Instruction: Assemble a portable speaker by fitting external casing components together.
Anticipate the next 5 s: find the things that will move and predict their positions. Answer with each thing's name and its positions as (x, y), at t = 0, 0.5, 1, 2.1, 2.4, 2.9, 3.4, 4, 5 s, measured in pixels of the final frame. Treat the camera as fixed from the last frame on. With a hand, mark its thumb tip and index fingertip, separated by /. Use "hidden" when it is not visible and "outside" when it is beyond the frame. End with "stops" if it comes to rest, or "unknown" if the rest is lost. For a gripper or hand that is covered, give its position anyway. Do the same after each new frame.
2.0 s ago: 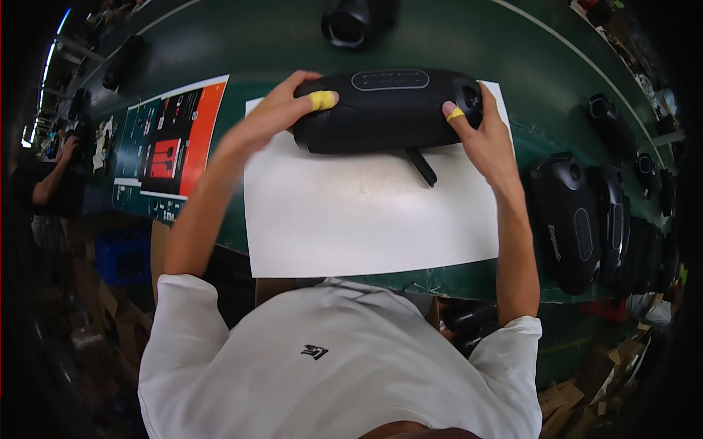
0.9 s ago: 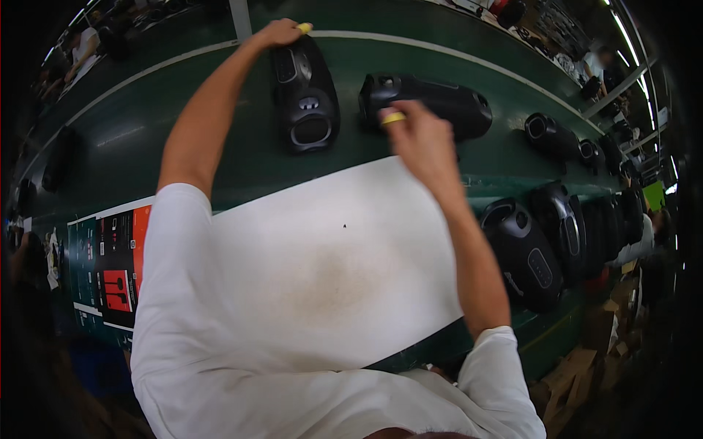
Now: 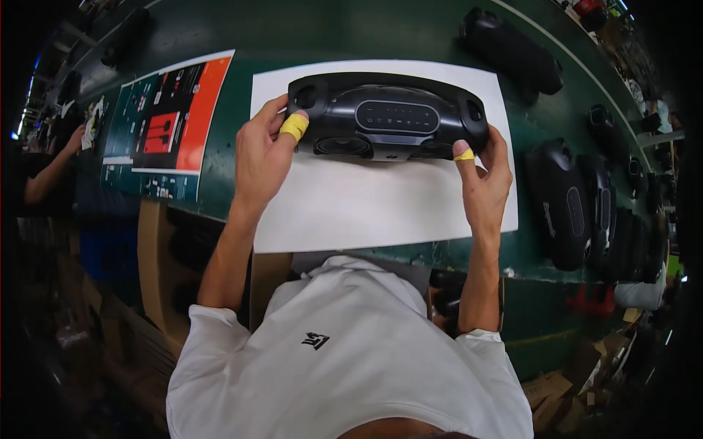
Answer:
black portable speaker body: (387, 115) (386, 133) (378, 127) stops
black mesh speaker cover: hidden hidden (218, 312) (202, 273) (202, 275) (209, 283) (203, 293) (196, 291) (199, 286)
left hand: (300, 114)/(291, 95) (302, 142)/(308, 128) (195, 324)/(193, 324) (208, 271)/(203, 275) (210, 282)/(204, 284) (211, 291)/(206, 293) (201, 298)/(197, 302) (199, 294)/(198, 296) (199, 298)/(196, 292)
right hand: (454, 140)/(483, 124) (459, 186)/(475, 158) (500, 180)/(503, 168) (215, 280)/(222, 264) (214, 289)/(219, 268) (219, 284)/(218, 270) (215, 266)/(209, 247) (199, 283)/(191, 265) (200, 282)/(189, 265)

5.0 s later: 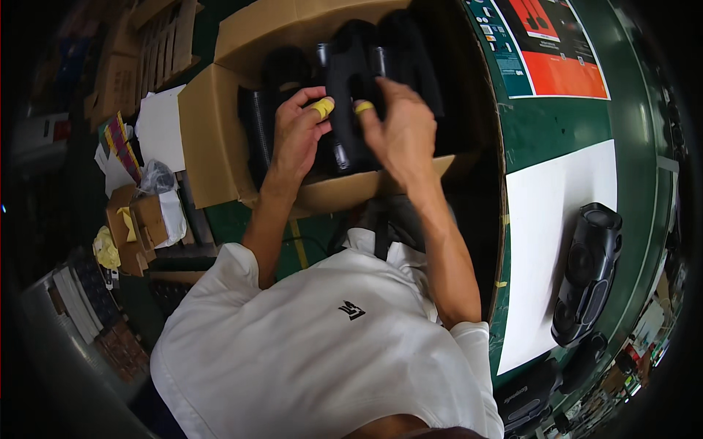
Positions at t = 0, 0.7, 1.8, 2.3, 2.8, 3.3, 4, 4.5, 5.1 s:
black portable speaker body: (587, 272) (587, 272) (587, 272) (587, 272) (579, 281) (572, 272) (565, 267) (565, 260) (575, 249)
black mesh speaker cover: (351, 97) (305, 120) (529, 322) (540, 324) (597, 308) (591, 294) (585, 292) (581, 280) (588, 275)
left hand: (325, 100)/(328, 90) (270, 92)/(271, 77) (515, 303)/(557, 311) (524, 307)/(557, 290) (594, 282)/(620, 275) (585, 262)/(610, 262) (611, 281)/(610, 272) (608, 271)/(605, 256) (603, 262)/(619, 244)
right hand: (369, 103)/(385, 76) (368, 114)/(383, 85) (498, 340)/(547, 332) (523, 345)/(566, 325) (567, 335)/(593, 339) (556, 325)/(584, 327) (558, 318)/(587, 320) (571, 319)/(599, 313) (577, 311)/(599, 299)

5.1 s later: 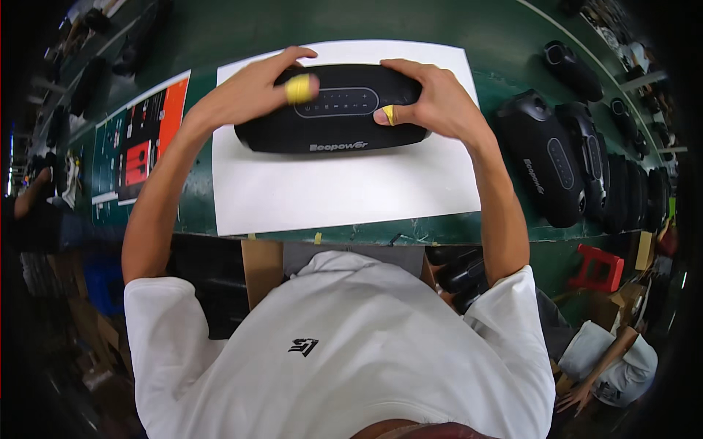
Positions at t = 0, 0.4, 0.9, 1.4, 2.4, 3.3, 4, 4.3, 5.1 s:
black portable speaker body: (333, 108) (340, 84) (340, 71) (321, 142) (330, 134) (327, 139) (331, 136) (322, 138) (329, 137)
black mesh speaker cover: (333, 110) (343, 83) (333, 69) (316, 150) (330, 144) (323, 147) (328, 142) stops
left hand: (307, 96)/(303, 58) (335, 90)/(307, 53) (347, 80)/(367, 89) (263, 113)/(263, 95) (312, 104)/(302, 95) (276, 96)/(276, 80) (255, 88)/(263, 94) (225, 110)/(246, 100) (310, 160)/(299, 87)
right hand: (381, 120)/(389, 66) (402, 73)/(423, 80) (357, 67)/(379, 29) (385, 156)/(361, 109) (370, 82)/(383, 98) (386, 82)/(396, 107) (422, 79)/(414, 86) (415, 123)/(412, 98) (350, 162)/(365, 90)

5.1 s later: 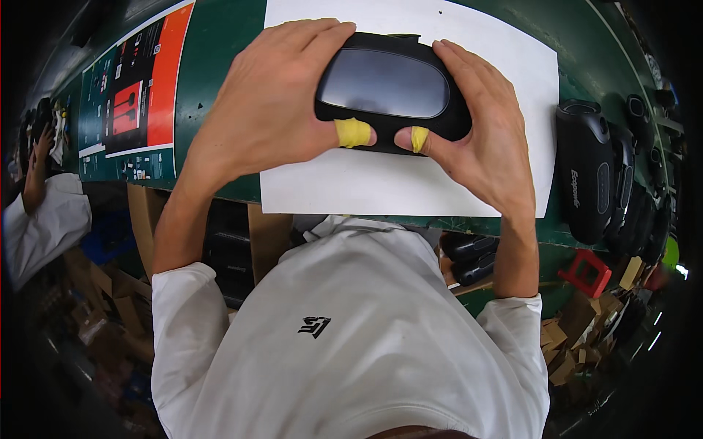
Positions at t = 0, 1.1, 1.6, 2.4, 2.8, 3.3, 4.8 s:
black portable speaker body: (379, 93) (360, 85) outside outside outside outside outside
black mesh speaker cover: (379, 101) (359, 93) outside outside outside outside outside
left hand: (354, 122)/(355, 24) (307, 61)/(306, 21) outside outside outside outside (231, 11)/(236, 2)
right hand: (407, 133)/(443, 48) (415, 39)/(436, 13) outside outside outside outside (530, 21)/(495, 10)

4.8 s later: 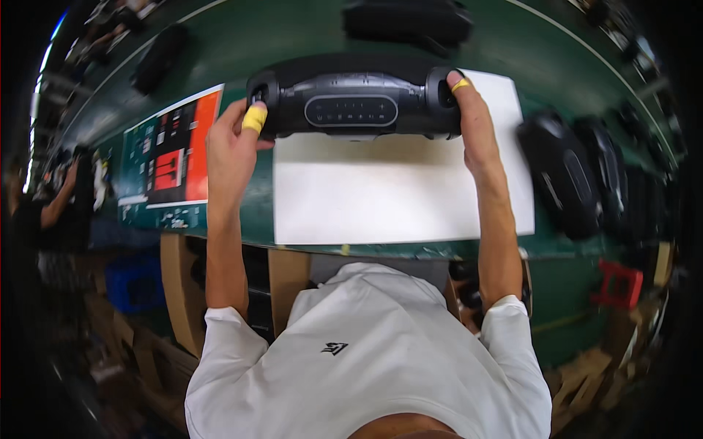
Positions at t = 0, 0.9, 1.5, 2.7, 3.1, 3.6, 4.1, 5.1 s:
black portable speaker body: (354, 99) (373, 142) (422, 113) (387, 160) (391, 168) (391, 168) (394, 151) (386, 145)
black mesh speaker cover: hidden hidden (232, 287) (352, 257) (376, 255) (385, 254) (411, 249) (401, 202)
left hand: (261, 105)/(263, 98) (285, 169)/(288, 149) (232, 275)/(237, 275) (324, 250)/(331, 242) (373, 235)/(377, 215) (362, 285)/(370, 245) (386, 279)/(381, 245) (362, 240)/(362, 169)
right hand: (455, 73)/(436, 75) (476, 163)/(469, 149) (505, 150)/(501, 134) (443, 186)/(448, 137) (394, 273)/(389, 196) (421, 273)/(407, 235) (466, 139)/(472, 137) (443, 226)/(435, 153)

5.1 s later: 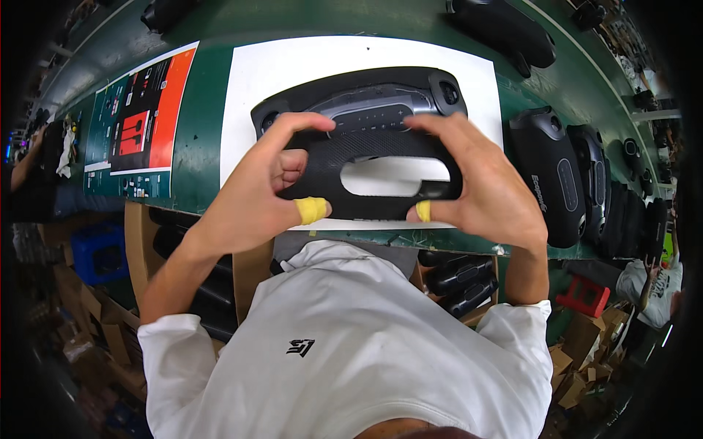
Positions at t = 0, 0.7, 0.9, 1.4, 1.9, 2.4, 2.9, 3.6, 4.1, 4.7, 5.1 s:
black portable speaker body: (360, 106) (367, 111) (366, 110) (366, 106) (371, 119) (350, 120) (347, 114) (368, 106) (347, 111) (355, 94) (373, 72)
black mesh speaker cover: (373, 173) (370, 124) (367, 118) (367, 112) (374, 120) (350, 122) (347, 116) (368, 108) (347, 111) (355, 96) (374, 67)
left hand: (326, 215)/(330, 133) (313, 169)/(316, 111) (308, 170)/(319, 110) (314, 161)/(327, 115) (351, 72)/(354, 66) (375, 66)/(366, 57) (323, 75)/(320, 64) (314, 74)/(311, 69) (293, 67)/(304, 45) (322, 120)/(323, 47) (344, 54)/(360, 88)
right hand: (419, 205)/(417, 121) (430, 164)/(438, 100) (422, 167)/(436, 104) (421, 154)/(423, 94) (395, 139)/(405, 91) (393, 53)/(406, 84) (406, 57)/(416, 84) (418, 106)/(419, 71) (353, 55)/(373, 78) (364, 24)/(374, 36) (399, 85)/(378, 104)

